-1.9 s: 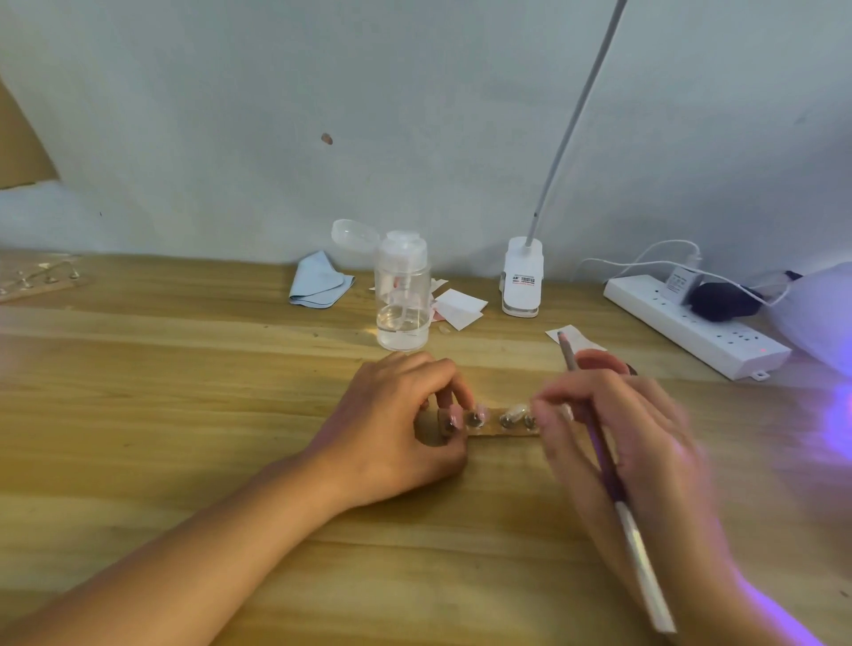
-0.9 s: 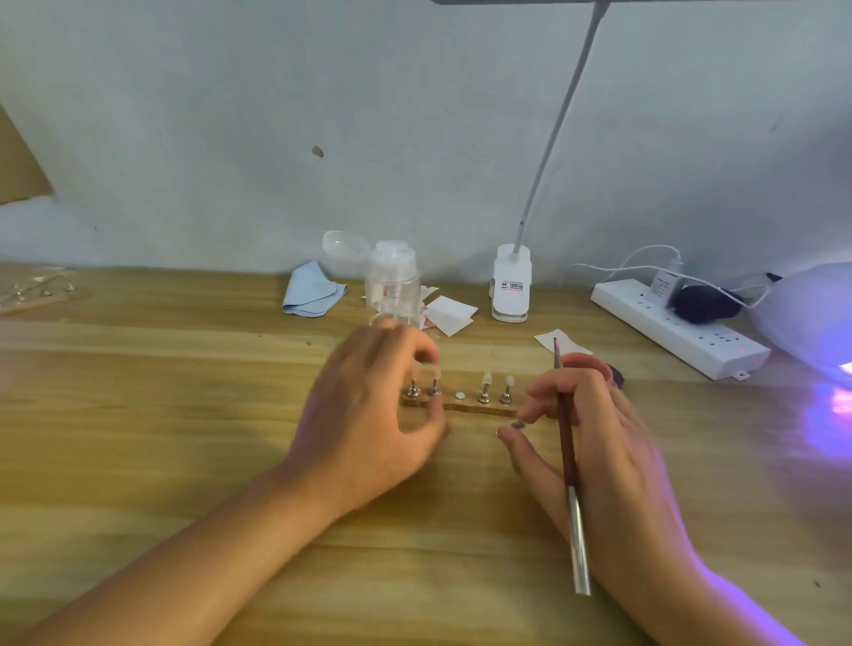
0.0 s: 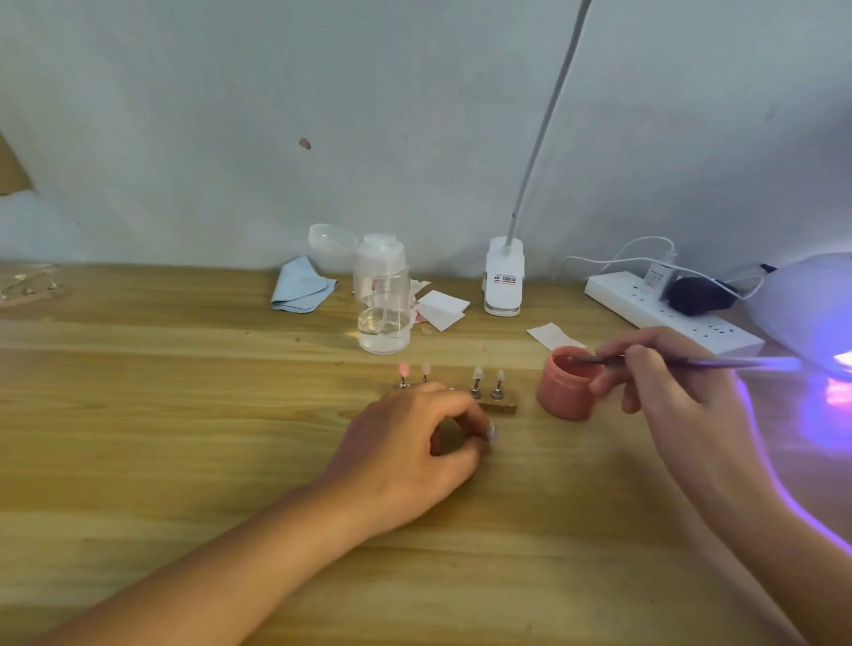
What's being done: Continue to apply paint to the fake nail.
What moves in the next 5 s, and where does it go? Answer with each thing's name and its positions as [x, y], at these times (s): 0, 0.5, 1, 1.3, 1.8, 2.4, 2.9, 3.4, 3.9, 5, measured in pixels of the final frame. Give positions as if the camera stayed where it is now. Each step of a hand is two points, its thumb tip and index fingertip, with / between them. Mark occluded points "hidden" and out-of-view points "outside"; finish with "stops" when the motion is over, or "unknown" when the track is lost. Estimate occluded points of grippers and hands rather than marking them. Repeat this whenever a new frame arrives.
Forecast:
thin nail art brush: [682, 362] [655, 352] [661, 402] [644, 455] [637, 463] [688, 348] [678, 409] [636, 455] [645, 448] [652, 447]
right hand: [629, 354]/[602, 359] [609, 343]/[621, 354] [596, 370]/[574, 375] [546, 420]/[561, 433] [537, 429]/[556, 443] [630, 349]/[628, 349] [595, 385]/[587, 393] [535, 436]/[549, 443] [550, 417]/[568, 439] [558, 413]/[574, 438]

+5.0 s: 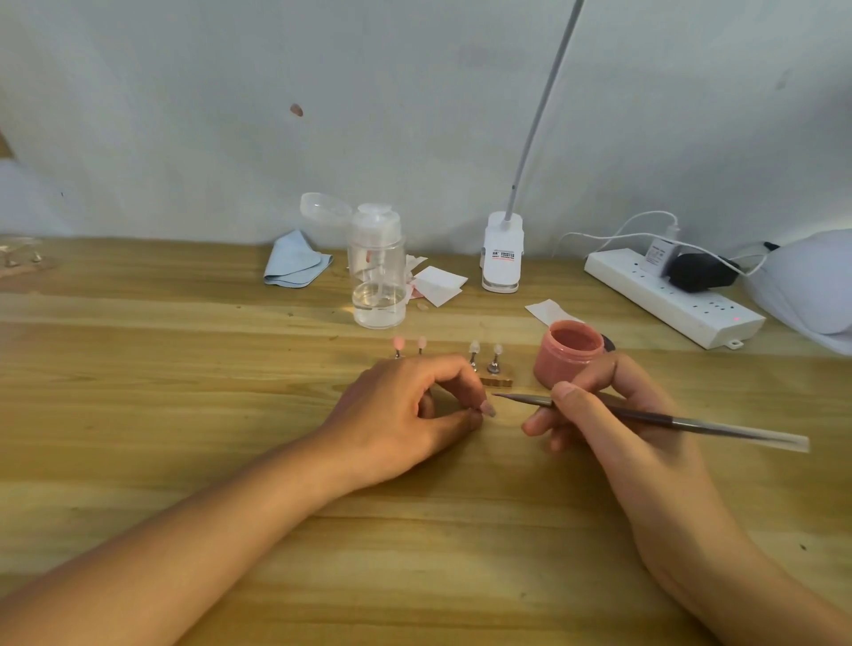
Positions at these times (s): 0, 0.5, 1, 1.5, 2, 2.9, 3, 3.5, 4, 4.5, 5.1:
thin nail art brush: [650, 418] [642, 422] [643, 424] [718, 338] [687, 321] [638, 400] [641, 399] [641, 398] [642, 400] [636, 421] [630, 435]
fake nail on metal peg: [486, 408] [486, 411] [485, 408] [484, 397] [481, 391] [486, 392] [486, 392] [487, 393] [489, 394] [481, 392] [480, 389]
left hand: [482, 416]/[488, 417] [480, 419]/[488, 415] [479, 419]/[486, 415] [483, 410]/[488, 407] [482, 403]/[487, 401] [484, 392]/[491, 390] stops
right hand: [556, 385]/[571, 409] [548, 396]/[569, 418] [540, 398]/[558, 415] [645, 328]/[622, 326] [642, 304]/[647, 313] [564, 389]/[571, 403] [567, 389]/[575, 405] [565, 383]/[573, 400] [573, 393]/[580, 406] [562, 392]/[561, 384] [550, 396]/[571, 415]

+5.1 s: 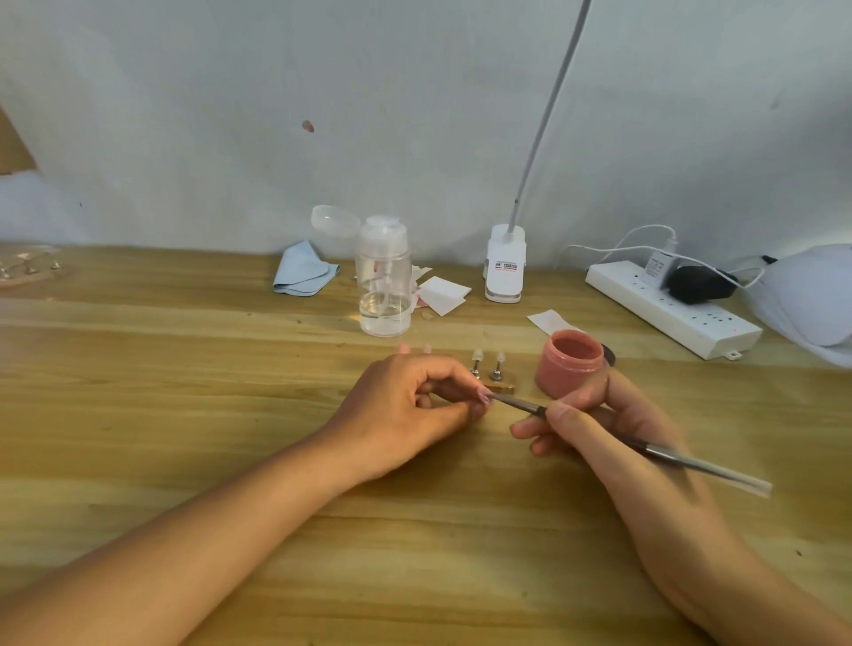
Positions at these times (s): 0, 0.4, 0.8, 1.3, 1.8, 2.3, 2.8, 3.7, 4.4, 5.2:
thin nail art brush: [628, 441] [632, 442] [634, 432] [631, 423] [633, 426] [630, 439] [641, 449] [644, 450] [653, 439] [648, 423]
right hand: [551, 403]/[572, 421] [556, 402]/[576, 420] [562, 396]/[554, 393] [557, 393]/[566, 417] [558, 394]/[569, 420] [541, 413]/[550, 415] [540, 425]/[553, 423] [543, 430]/[555, 424] [558, 411]/[576, 426] [565, 389]/[578, 415]

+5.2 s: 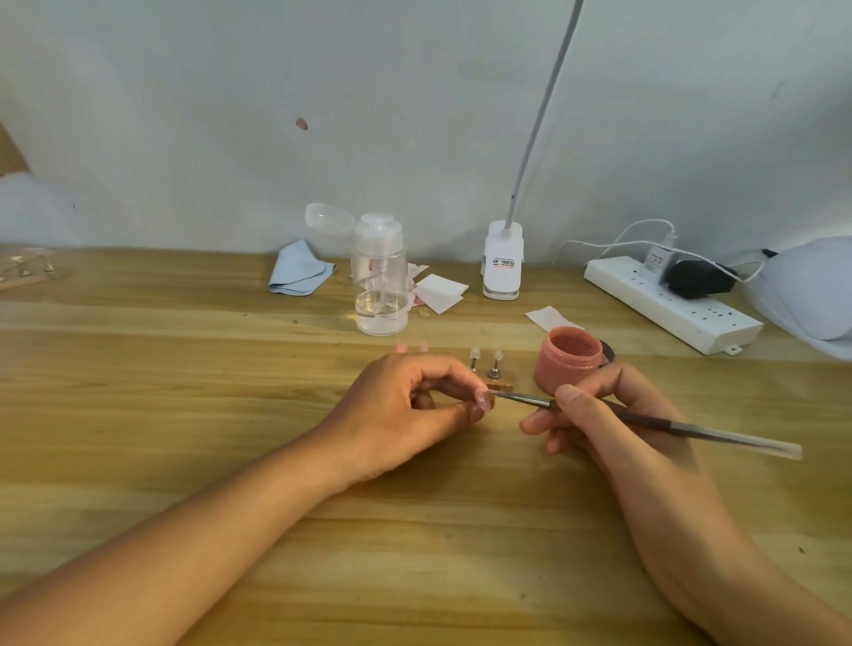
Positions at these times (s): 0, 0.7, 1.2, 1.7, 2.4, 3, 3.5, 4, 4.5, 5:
thin nail art brush: [646, 421] [649, 429] [656, 428] [660, 423] [643, 420] [657, 422] [654, 426] [658, 455] [667, 438] [662, 446]
right hand: [561, 388]/[575, 414] [553, 403]/[571, 419] [558, 402]/[576, 420] [569, 395]/[582, 419] [562, 387]/[573, 411] [569, 391]/[583, 413] [562, 400]/[576, 422] [583, 360]/[563, 341] [580, 401]/[572, 408] [554, 410]/[568, 414]

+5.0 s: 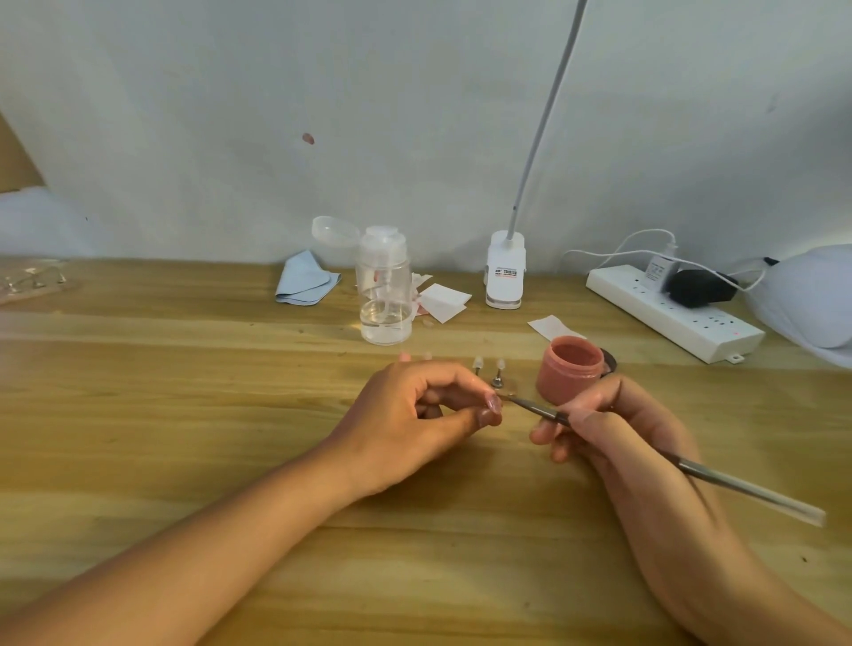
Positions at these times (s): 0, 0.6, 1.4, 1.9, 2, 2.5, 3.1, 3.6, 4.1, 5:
thin nail art brush: [662, 456] [668, 455] [673, 460] [682, 472] [676, 470] [687, 461] [619, 479] [621, 472] [623, 466] [605, 474]
wooden nail tip stand: [458, 390] [458, 390] [458, 390] [458, 390] [458, 390] [458, 390] [458, 390] [458, 390] [458, 390] [533, 437]
fake nail on metal peg: [493, 405] [493, 404] [493, 403] [493, 403] [492, 403] [498, 407] [531, 418] [524, 445] [534, 416] [535, 426]
clear fake nail on metal peg: [477, 368] [477, 368] [477, 368] [477, 368] [477, 368] [477, 368] [477, 368] [477, 368] [477, 368] [571, 438]
left hand: [495, 407]/[501, 405] [494, 412]/[500, 410] [489, 413]/[495, 409] [494, 411]/[499, 408] [494, 411]/[502, 409] [498, 415]/[505, 416] [520, 430]/[522, 408] [513, 450]/[504, 410] [420, 416]/[401, 356] [488, 442]/[495, 415]
right hand: [556, 419]/[570, 424] [577, 422]/[574, 424] [568, 427]/[574, 434] [564, 421]/[569, 429] [572, 430]/[567, 435] [599, 369]/[572, 372] [534, 412]/[530, 392] unknown

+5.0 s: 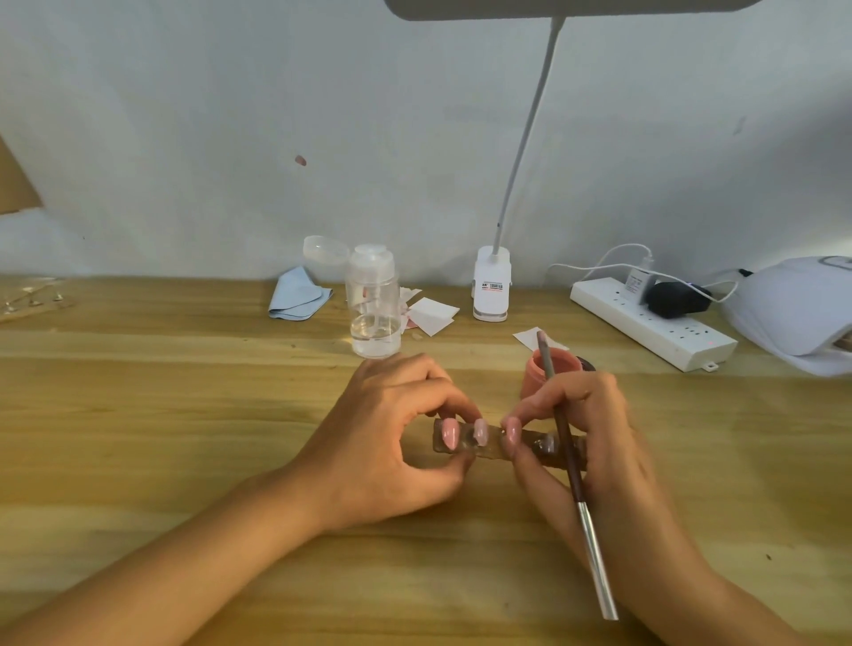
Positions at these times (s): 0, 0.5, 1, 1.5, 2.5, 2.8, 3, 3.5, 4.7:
thin nail art brush: [575, 477] [575, 475] [598, 471] [611, 457] [607, 457] [616, 463] [602, 468] [610, 465] [567, 476]
wooden nail tip stand: [510, 444] [505, 434] [467, 427] [469, 428] [468, 426] [468, 427] [467, 427] [467, 427] [426, 400]
fake nail on metal peg: [511, 433] [505, 423] [469, 414] [470, 415] [470, 413] [470, 413] [469, 413] [469, 414] [429, 385]
clear fake nail on metal peg: [545, 444] [538, 429] [495, 419] [497, 419] [495, 419] [495, 416] [495, 416] [496, 416] [503, 431]
left hand: [471, 449]/[477, 424] [468, 443]/[472, 417] [439, 437]/[449, 418] [438, 437]/[448, 418] [438, 435]/[445, 417] [438, 435]/[446, 417] [435, 435]/[446, 418] [438, 433]/[446, 418] [406, 399]/[405, 391]
right hand: [524, 409]/[519, 421] [500, 443]/[531, 403] [520, 438]/[532, 420] [533, 432]/[542, 428] [530, 415]/[525, 416] [518, 425]/[543, 440] [511, 431]/[533, 443] [521, 429]/[536, 441] [502, 441]/[512, 409]

